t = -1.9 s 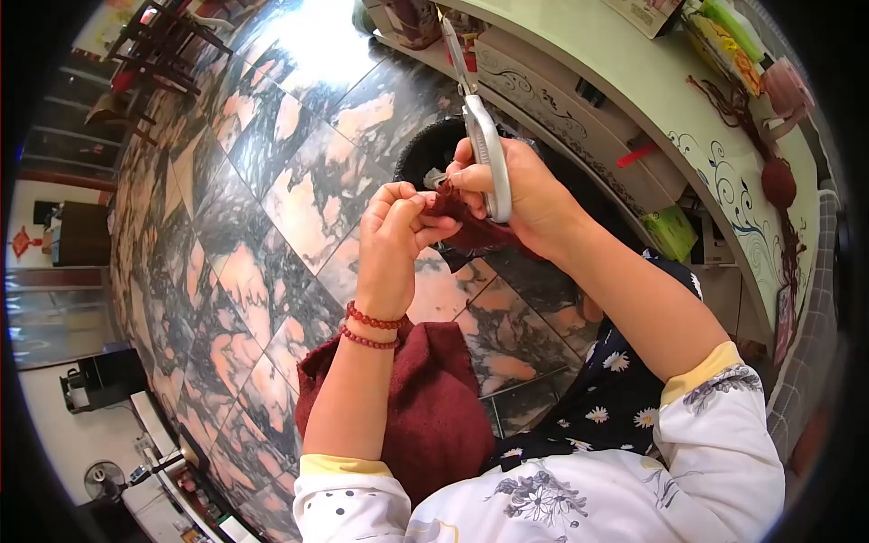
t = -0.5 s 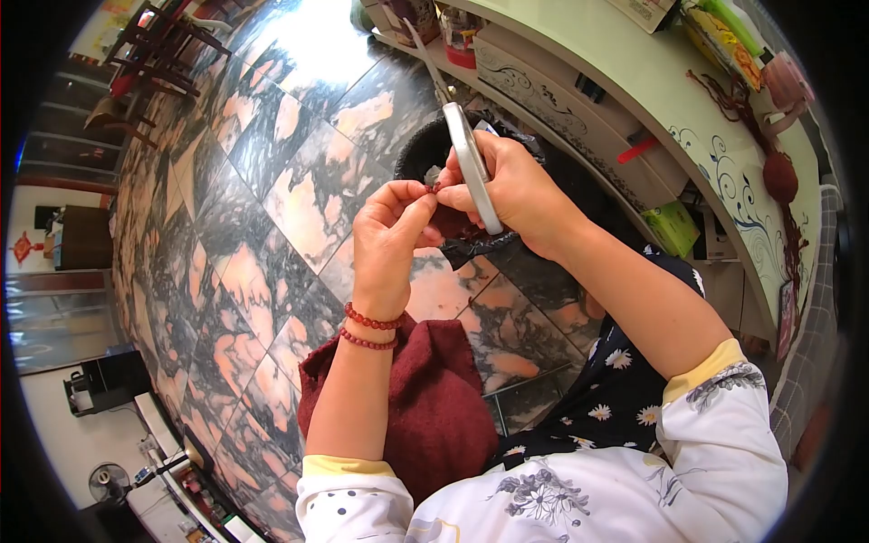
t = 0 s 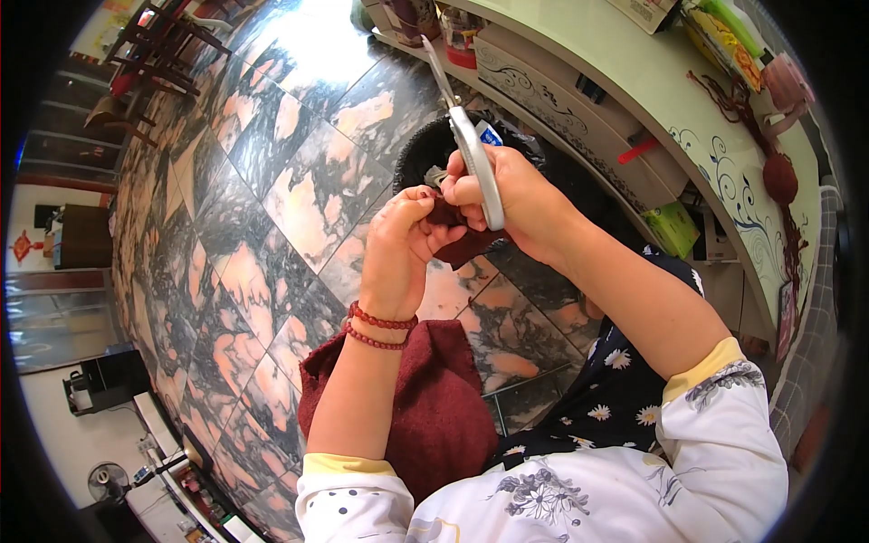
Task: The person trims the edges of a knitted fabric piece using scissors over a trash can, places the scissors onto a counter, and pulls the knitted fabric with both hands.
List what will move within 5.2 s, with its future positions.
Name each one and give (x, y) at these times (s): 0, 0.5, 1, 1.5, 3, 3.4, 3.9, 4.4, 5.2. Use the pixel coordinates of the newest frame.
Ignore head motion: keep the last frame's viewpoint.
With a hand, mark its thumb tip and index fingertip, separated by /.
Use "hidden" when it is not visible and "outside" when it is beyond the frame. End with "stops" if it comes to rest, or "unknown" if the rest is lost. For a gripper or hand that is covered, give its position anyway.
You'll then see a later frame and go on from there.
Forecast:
silver scissors: (460, 125) (457, 128) (450, 132) (464, 123) (455, 123) (464, 122) (472, 103) (456, 119) (429, 149)
small maroon knitted piece: (462, 233) (466, 227) (447, 219) (469, 220) (458, 231) (476, 228) (463, 227) (449, 230) (439, 244)
left hand: (426, 200)/(434, 198) (431, 195)/(439, 195) (406, 181)/(409, 184) (414, 185)/(422, 180) (422, 199)/(429, 196) (435, 197)/(442, 191) (424, 197)/(425, 195) (410, 196)/(421, 196) (401, 199)/(414, 204)
right hand: (449, 191)/(453, 177) (448, 195)/(454, 181) (443, 203)/(449, 185) (452, 196)/(456, 175) (452, 197)/(450, 176) (456, 185)/(456, 171) (457, 165)/(463, 154) (449, 183)/(456, 173) (440, 212)/(442, 188)

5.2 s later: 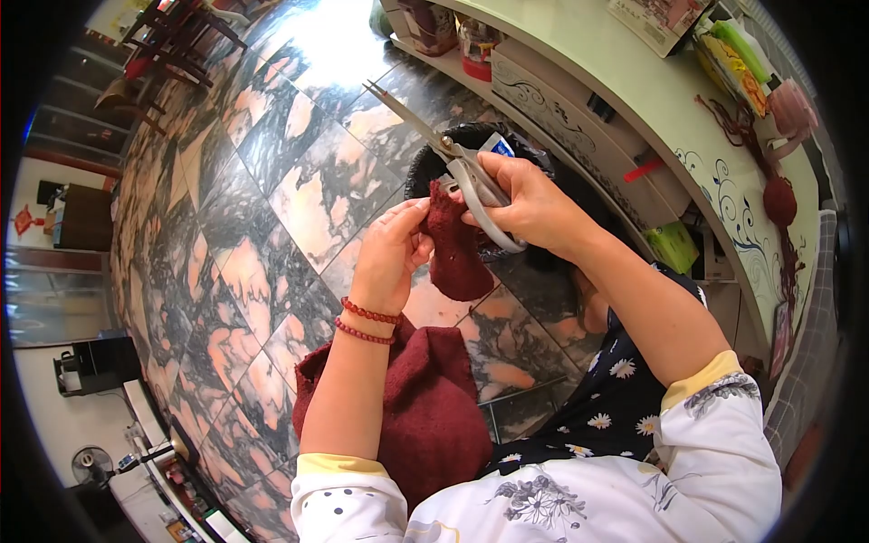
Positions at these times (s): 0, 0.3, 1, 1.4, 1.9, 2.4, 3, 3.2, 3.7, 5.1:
silver scissors: (452, 155) (474, 148) (474, 146) (453, 157) (475, 154) (479, 150) (484, 143) (492, 138) (498, 138) (497, 147)
small maroon knitted piece: (455, 247) (467, 241) (451, 242) (451, 257) (448, 240) (451, 240) (444, 225) (447, 221) stops
left hand: (420, 201)/(432, 207) (408, 204)/(419, 203) (400, 214)/(414, 220) (421, 221)/(436, 226) (411, 220)/(419, 222) (412, 221)/(420, 223) (417, 208)/(421, 210) (441, 225)/(427, 207) (442, 229)/(424, 203) (512, 267)/(520, 230)
right hand: (459, 216)/(461, 193) (465, 203)/(475, 192) (460, 202)/(470, 185) (445, 210)/(447, 193) (462, 200)/(471, 198) (466, 198)/(473, 195) (465, 195)/(470, 185) (474, 205)/(477, 184) (479, 204)/(481, 178) (483, 183)/(475, 170)

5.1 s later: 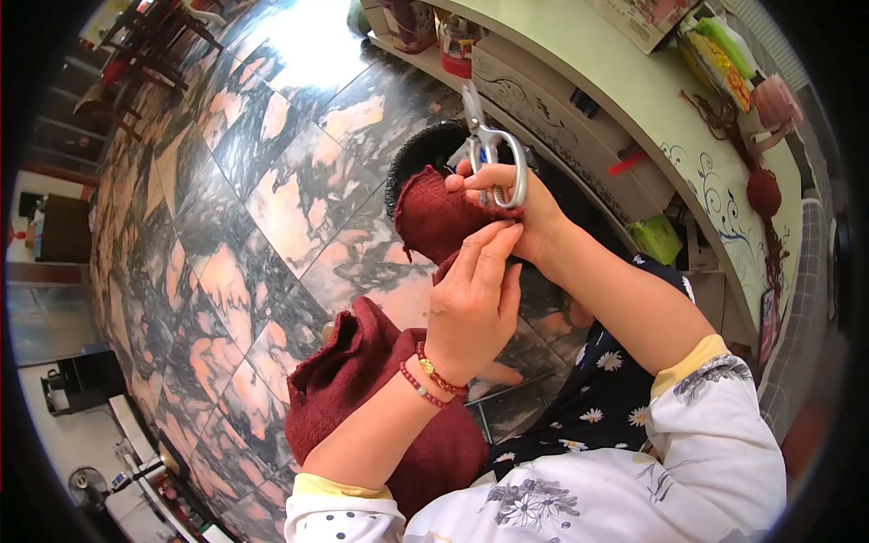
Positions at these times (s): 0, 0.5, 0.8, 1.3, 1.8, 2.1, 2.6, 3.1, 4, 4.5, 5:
silver scissors: (486, 144) (498, 150) (502, 143) (518, 144) (536, 124) (524, 140) (497, 151) (506, 152) (579, 121) (587, 125) (500, 139)
small maroon knitted piece: (441, 217) (449, 212) (449, 203) (461, 196) (451, 227) (455, 241) (449, 238) (488, 235) (521, 183) (475, 192) (483, 242)
left hand: (505, 267)/(514, 229) (516, 261)/(521, 227) (508, 261)/(512, 220) (476, 221)/(450, 180) (447, 215)/(452, 193) (442, 220)/(451, 204) (413, 215)/(424, 204) (478, 222)/(466, 204) (420, 176)/(468, 197) (436, 180)/(440, 161) (478, 212)/(476, 189)
right hand: (473, 181)/(463, 168) (486, 180)/(481, 169) (490, 177)/(485, 164) (505, 169)/(498, 158) (505, 161)/(514, 158) (501, 183)/(504, 176) (482, 204)/(490, 193) (488, 203)/(496, 192) (553, 145)/(542, 132) (545, 136)/(545, 144) (478, 202)/(486, 176)

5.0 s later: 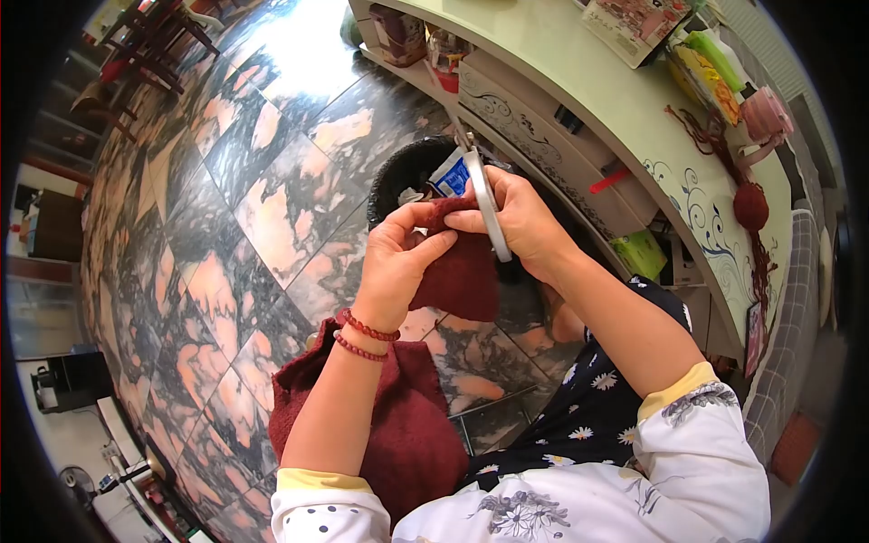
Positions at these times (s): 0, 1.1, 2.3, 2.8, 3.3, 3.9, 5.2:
silver scissors: (472, 160) (473, 164) (464, 162) (452, 158) (496, 133) (454, 164) (452, 239)
small maroon knitted piece: (455, 262) (469, 257) (466, 258) (456, 273) (431, 262) (398, 295) (372, 295)
left hand: (450, 232)/(449, 209) (422, 205)/(426, 204) (427, 198)/(428, 203) (420, 191)/(423, 178) (439, 219)/(440, 213) (384, 214)/(386, 204) (380, 225)/(382, 211)
right hand: (449, 223)/(459, 196) (455, 226)/(464, 211) (440, 219)/(454, 201) (429, 218)/(442, 200) (461, 192)/(475, 180) (445, 209)/(470, 193) (456, 266)/(483, 257)

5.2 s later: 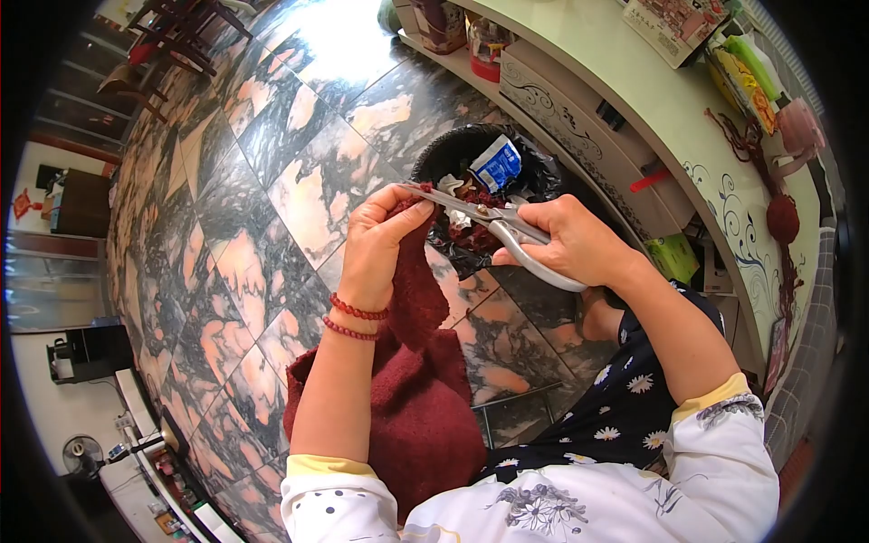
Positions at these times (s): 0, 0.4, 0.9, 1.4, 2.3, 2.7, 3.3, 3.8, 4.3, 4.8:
silver scissors: (498, 227) (516, 200) (499, 157) (512, 141) (515, 143) (519, 140) (517, 144) (487, 165) (502, 153) (498, 159)
small maroon knitted piece: (414, 278) (439, 288) (472, 268) (482, 253) (490, 255) stops
left hand: (426, 208)/(429, 194) (442, 198)/(445, 190) (481, 211)/(480, 203) (484, 221)/(471, 219) (473, 216)/(472, 210) (471, 210)/(470, 205) (476, 217)/(476, 216) (479, 224)/(480, 220) (461, 213)/(461, 213) (470, 221)/(471, 198)
right hand: (501, 254)/(527, 247) (501, 227)/(517, 235) (492, 201)/(502, 192) (492, 198)/(502, 185) (493, 206)/(500, 192) (494, 206)/(502, 189) (496, 208)/(503, 192) (481, 220)/(496, 204) (489, 224)/(496, 205) (489, 227)/(494, 207)

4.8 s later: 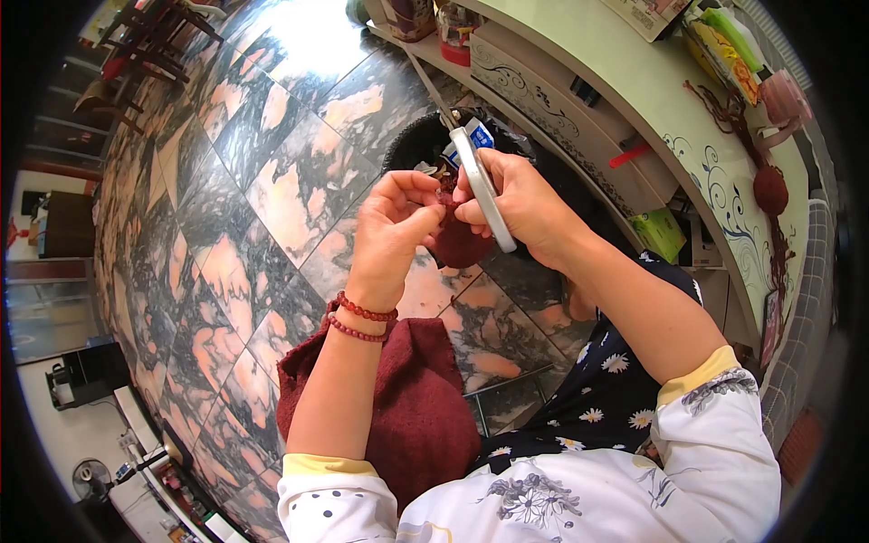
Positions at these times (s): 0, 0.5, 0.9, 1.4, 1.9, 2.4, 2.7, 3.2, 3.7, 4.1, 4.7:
silver scissors: (460, 141) (469, 133) (467, 130) (450, 156) (481, 131) (469, 134) (475, 135) (459, 140) (448, 152) (452, 143) (432, 162)
small maroon knitted piece: (459, 236) (466, 229) (452, 234) (454, 249) (447, 244) (441, 252) (444, 249) (438, 264) stops
left hand: (437, 207)/(436, 183) (443, 203)/(447, 200) (419, 179)/(420, 181) (425, 183)/(421, 185) (419, 180)/(415, 182) (444, 204)/(439, 200) (429, 198)/(427, 197) (437, 208)/(435, 198) (427, 203)/(423, 199) (429, 204)/(426, 198) (438, 212)/(433, 206)
right hand: (456, 213)/(460, 192) (460, 204)/(466, 183) (454, 200)/(459, 182) (448, 205)/(451, 208) (464, 171)/(466, 180) (461, 176)/(462, 183) (458, 180)/(457, 184) (452, 189)/(452, 190) (443, 202)/(448, 203) (444, 189)/(445, 193) (447, 197)/(465, 189)

